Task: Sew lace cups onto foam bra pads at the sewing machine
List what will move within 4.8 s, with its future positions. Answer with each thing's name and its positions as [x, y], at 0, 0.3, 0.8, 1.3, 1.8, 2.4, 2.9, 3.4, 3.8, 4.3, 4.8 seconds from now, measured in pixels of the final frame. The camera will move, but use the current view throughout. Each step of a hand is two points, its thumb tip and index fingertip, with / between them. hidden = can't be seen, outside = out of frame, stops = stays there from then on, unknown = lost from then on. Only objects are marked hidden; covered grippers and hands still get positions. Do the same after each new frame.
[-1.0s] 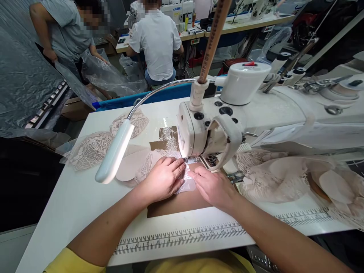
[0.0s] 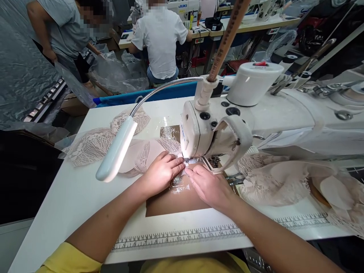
pink lace bra cup with foam pad: [159, 156] [156, 152] [153, 153] [150, 168] [164, 190] [165, 212] [170, 211] [171, 215] [172, 215] [172, 222] [172, 225]
black thread snips: [235, 180] [235, 180] [235, 180] [231, 182] [225, 185] [180, 179] [185, 180] [182, 183] [183, 181] [181, 186] [181, 187]
left hand: [180, 171]/[186, 166] [175, 167]/[185, 159] [176, 169]/[176, 155] [164, 184]/[167, 186] [158, 173]/[159, 160] [169, 190]/[170, 187] [171, 184]/[172, 184] [174, 187]/[178, 183] [174, 189]/[177, 185] [175, 192]/[174, 194] [175, 193]/[172, 196]
right hand: [195, 176]/[185, 169] [193, 177]/[184, 169] [229, 184]/[215, 173] [236, 172]/[224, 168] [227, 193]/[217, 187] [181, 183]/[171, 172] [184, 185]/[178, 176] [181, 187]/[174, 179] [183, 185]/[175, 178] [180, 189]/[172, 182] [179, 189]/[171, 186]

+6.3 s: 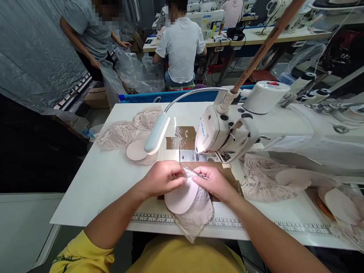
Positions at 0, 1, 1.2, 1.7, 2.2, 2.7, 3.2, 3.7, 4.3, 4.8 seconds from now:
pink lace bra cup with foam pad: [188, 203] [186, 196] [187, 194] [186, 195] [182, 205] [207, 209] [211, 217] stops
pink lace bra cup with foam pad: [140, 150] [140, 150] [140, 150] [140, 150] [140, 150] [153, 170] [145, 191] [153, 195] [155, 190] [157, 190]
black thread snips: [197, 174] [203, 173] [205, 172] [209, 175] [205, 176] [205, 196] [183, 169] [184, 169] [186, 161] [185, 168]
left hand: [185, 178]/[183, 178] [187, 176]/[182, 182] [188, 177]/[182, 180] [176, 179]/[181, 176] [173, 176]/[171, 176] [162, 151]/[158, 151] [165, 164]/[165, 164] [171, 173]/[169, 171] [176, 169]/[176, 171] [178, 170]/[179, 169]
right hand: [191, 176]/[190, 179] [196, 172]/[204, 181] [198, 170]/[201, 179] [199, 178]/[195, 176] [199, 176]/[197, 171] [211, 196]/[209, 203] [174, 170]/[176, 175] [176, 172]/[178, 172] [187, 162]/[181, 159] [179, 171]/[177, 166]

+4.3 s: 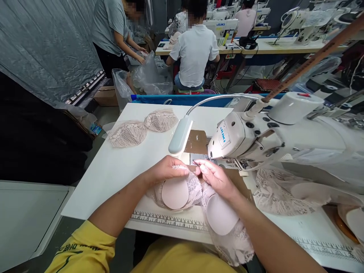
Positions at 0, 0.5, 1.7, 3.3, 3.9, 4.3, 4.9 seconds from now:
pink lace bra cup with foam pad: [175, 192] [177, 192] [174, 202] hidden hidden hidden hidden
black thread snips: [198, 165] [199, 172] [235, 203] [189, 186] hidden hidden [234, 259]
pink lace bra cup with foam pad: [297, 197] [297, 197] [297, 197] [297, 197] [330, 256] outside [172, 240]
pink lace bra cup with foam pad: [354, 226] [354, 226] [354, 226] [354, 226] [354, 226] [262, 244] [184, 237]
left hand: [190, 172]/[188, 174] [192, 173]/[192, 173] [177, 186]/[178, 184] [138, 145]/[135, 130] [235, 202]/[239, 219] outside/[263, 268] [179, 224]/[182, 183]
right hand: [201, 166]/[193, 163] [193, 174]/[189, 170] [224, 202]/[225, 197] [193, 184]/[184, 184] [311, 250]/[302, 251] outside [228, 224]/[205, 212]

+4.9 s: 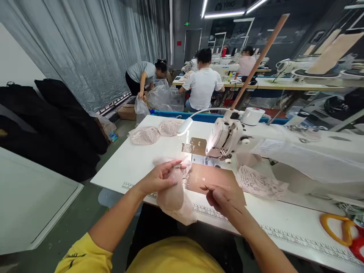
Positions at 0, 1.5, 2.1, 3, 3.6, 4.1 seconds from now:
black thread snips: [208, 188] [245, 196] stops
pink lace bra cup with foam pad: [172, 191] [176, 183] [187, 192] [181, 208] [186, 198] [192, 181]
pink lace bra cup with foam pad: [181, 208] [134, 169] stops
left hand: [178, 182]/[183, 161] [177, 176]/[174, 180] [169, 183]/[173, 180] [180, 200]/[182, 204] [184, 185]/[179, 199] [187, 192]/[189, 181]
right hand: [213, 189]/[199, 188] [181, 191]/[183, 170] [211, 192]/[209, 193] [191, 193]/[192, 178] [194, 188]/[189, 196] [198, 187]/[199, 199]

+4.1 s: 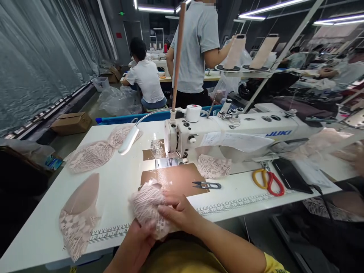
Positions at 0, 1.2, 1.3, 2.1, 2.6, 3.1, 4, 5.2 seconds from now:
pink lace bra cup with foam pad: [150, 208] [148, 217] [148, 218] [153, 214] [157, 209] [119, 172] [156, 179] [156, 168]
left hand: [152, 216]/[155, 197] [148, 212]/[152, 203] [148, 210]/[152, 202] [159, 200]/[154, 201] [159, 194]/[158, 199] [120, 162]/[117, 168] [169, 173]/[171, 173] [167, 167]/[170, 163]
right hand: [159, 210]/[165, 219] [155, 199]/[158, 203] [155, 199]/[158, 203] [158, 196]/[163, 200] [160, 194]/[167, 199] [179, 178]/[178, 180] [177, 175]/[172, 175] [180, 171]/[171, 169]

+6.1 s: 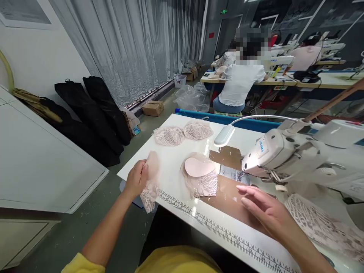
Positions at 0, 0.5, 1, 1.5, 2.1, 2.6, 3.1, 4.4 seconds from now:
pink lace bra cup with foam pad: [200, 174] [201, 172] [165, 164] stops
pink lace bra cup with foam pad: [150, 180] [227, 222] [223, 227] [219, 233] [226, 206] [225, 226] [215, 214] [220, 227]
left hand: [147, 167]/[150, 167] [212, 197]/[215, 188] [182, 194]/[184, 173] [212, 230]/[204, 223] [219, 230]/[232, 220] [217, 226]/[223, 215] [204, 188]/[216, 191] [227, 219]/[223, 212]
right hand: [242, 198]/[236, 188] [244, 226]/[239, 213] unknown

